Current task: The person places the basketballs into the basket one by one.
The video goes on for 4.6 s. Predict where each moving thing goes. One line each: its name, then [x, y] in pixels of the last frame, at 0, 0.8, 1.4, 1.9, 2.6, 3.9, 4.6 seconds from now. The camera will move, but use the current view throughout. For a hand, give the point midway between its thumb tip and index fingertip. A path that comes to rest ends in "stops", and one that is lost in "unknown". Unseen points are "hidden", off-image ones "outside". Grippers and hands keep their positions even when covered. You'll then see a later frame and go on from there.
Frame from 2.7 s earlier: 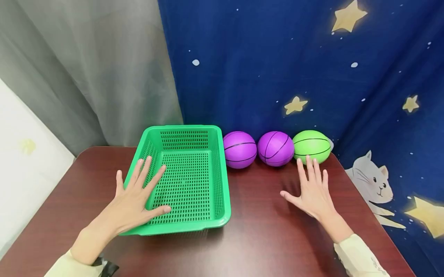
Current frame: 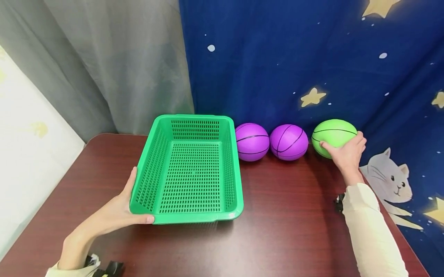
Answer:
green basketball: [334, 138] [320, 125] [260, 139] [227, 150] [206, 171] [205, 185] [203, 187]
right hand: [337, 136] [323, 126] [266, 140] [232, 151] [209, 169] [202, 181] [241, 146]

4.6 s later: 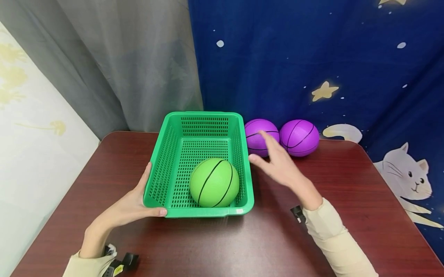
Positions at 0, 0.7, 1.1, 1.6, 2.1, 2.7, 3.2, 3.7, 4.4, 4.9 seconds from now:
purple basketball: [300, 138] [298, 137] [298, 137] [302, 137] [309, 128] [293, 108] [257, 107] [220, 119] [212, 134] [215, 141]
right hand: [251, 142] [301, 129] [296, 135] [302, 135] [312, 126] [294, 106] [258, 106] [221, 115] [209, 130] [211, 137]

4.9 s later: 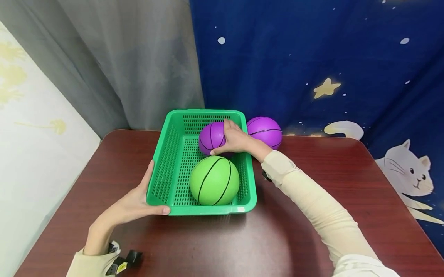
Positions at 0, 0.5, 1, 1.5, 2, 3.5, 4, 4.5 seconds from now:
purple basketball: [265, 133] [265, 133] [264, 137] [261, 135] [262, 136] [268, 134] [268, 121] [233, 110]
right hand: [213, 135] [232, 119] [259, 127] [257, 132] [258, 133] [265, 130] [267, 116] [234, 107]

